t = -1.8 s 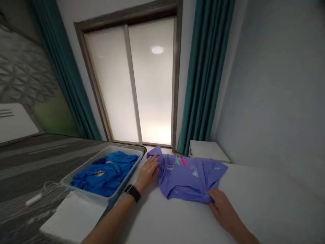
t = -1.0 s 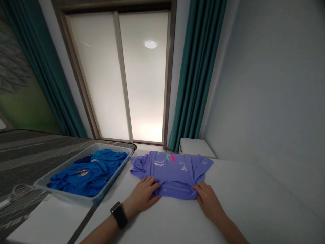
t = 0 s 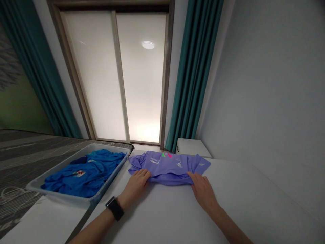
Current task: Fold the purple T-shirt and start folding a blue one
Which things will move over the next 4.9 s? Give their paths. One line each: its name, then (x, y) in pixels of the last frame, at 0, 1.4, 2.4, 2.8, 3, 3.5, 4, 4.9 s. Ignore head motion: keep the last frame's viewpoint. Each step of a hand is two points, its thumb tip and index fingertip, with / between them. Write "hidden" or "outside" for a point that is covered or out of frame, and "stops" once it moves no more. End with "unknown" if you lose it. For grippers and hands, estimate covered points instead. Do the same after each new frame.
purple printed T-shirt: (169, 167) (173, 182) (173, 195) (171, 190) (171, 188) (168, 185) (169, 185) (173, 182)
left hand: (144, 181)/(150, 179) (160, 183)/(164, 172) (165, 206)/(165, 188) (167, 174)/(167, 164) (165, 164)/(166, 160) (145, 154)/(145, 155) (148, 154)/(146, 157) (145, 151)/(147, 151)
right hand: (196, 183)/(188, 176) (191, 181)/(184, 177) (183, 199)/(184, 185) (183, 172)/(183, 164) (188, 164)/(187, 159) (190, 166)/(191, 160) (195, 160)/(196, 162) (205, 157)/(205, 155)

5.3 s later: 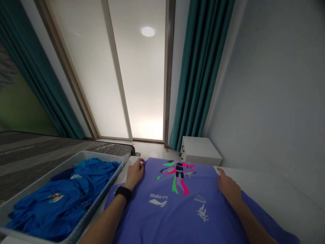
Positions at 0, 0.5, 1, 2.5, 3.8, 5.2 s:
left hand: (141, 165)/(143, 162) (139, 169)/(138, 170) unknown
right hand: (220, 175)/(219, 169) (222, 187)/(224, 194) (217, 184)/(217, 189) (237, 209)/(236, 213) (203, 173)/(206, 165) (188, 196)/(188, 181)

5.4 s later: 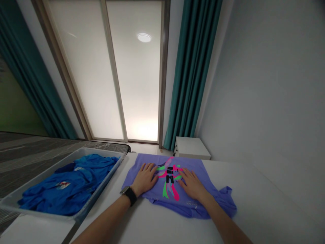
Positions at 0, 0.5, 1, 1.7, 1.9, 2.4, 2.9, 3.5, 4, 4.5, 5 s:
purple printed T-shirt: (172, 185) (173, 186) (172, 184) (172, 190) (170, 204) (171, 210) (171, 197) (170, 198) (166, 197) stops
left hand: (158, 176)/(158, 169) (152, 206)/(151, 208) (150, 201)/(153, 194) (146, 209)/(148, 209) (143, 230)/(145, 233) (158, 208)/(161, 194) (161, 189)/(160, 177) (177, 198)/(179, 185) (199, 206)/(198, 190) (199, 206)/(198, 191) (209, 220)/(206, 213)
right hand: (178, 180)/(178, 171) (191, 216)/(188, 212) (197, 213)/(194, 213) (201, 222)/(195, 218) (202, 239)/(194, 230) (191, 207)/(188, 197) (183, 193)/(186, 180) (199, 196)/(196, 185) (210, 203)/(207, 191) (231, 200)/(220, 188) (231, 193)/(228, 190)

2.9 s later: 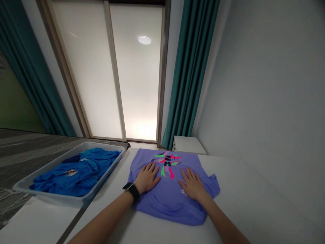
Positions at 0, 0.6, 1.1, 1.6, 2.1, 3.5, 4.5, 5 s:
left hand: (160, 178)/(159, 168) (175, 185)/(177, 174) (194, 192)/(193, 179) (193, 191)/(193, 180) (202, 201)/(199, 196) (204, 179)/(202, 178) (203, 181)/(204, 177) (200, 180)/(207, 175)
right hand: (180, 181)/(183, 171) (194, 184)/(192, 175) (203, 189)/(202, 181) (222, 187)/(213, 178) (222, 180)/(220, 179) (243, 202)/(238, 195) (220, 183)/(218, 184) (209, 201)/(210, 209)

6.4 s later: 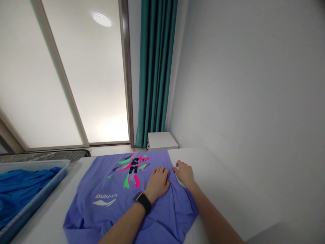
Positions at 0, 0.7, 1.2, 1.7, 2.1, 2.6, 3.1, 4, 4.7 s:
left hand: (166, 180)/(168, 178) (167, 178)/(168, 168) (168, 179)/(169, 168) (168, 179)/(168, 168) (167, 179)/(168, 167) (165, 177)/(167, 167) (163, 175)/(167, 169) (164, 176)/(168, 176) (166, 174)/(172, 175)
right hand: (174, 167)/(177, 167) (182, 194)/(180, 188) (189, 199)/(188, 202) (193, 199)/(187, 201) (194, 174)/(189, 174) (183, 175)/(179, 176) (179, 182)/(177, 183) (176, 182)/(175, 183) (179, 181)/(180, 188)

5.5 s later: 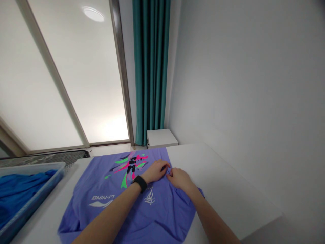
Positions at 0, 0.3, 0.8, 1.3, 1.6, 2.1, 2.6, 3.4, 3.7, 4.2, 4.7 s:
left hand: (164, 169)/(170, 169) (162, 170)/(170, 170) (161, 166)/(166, 166) (162, 167)/(167, 165) (159, 163)/(160, 156) (165, 167)/(163, 157) (164, 167)/(163, 158) (173, 196)/(173, 178) (173, 196)/(173, 177) (174, 197)/(173, 181) (174, 194)/(174, 180)
right hand: (169, 174)/(170, 177) (172, 176)/(174, 182) (173, 182)/(180, 184) (172, 170)/(167, 163) (172, 175)/(168, 166) (172, 171)/(167, 170) (175, 180)/(170, 178) (195, 197)/(189, 192) (192, 175)/(187, 175) (189, 166)/(185, 163) (186, 166)/(189, 169)

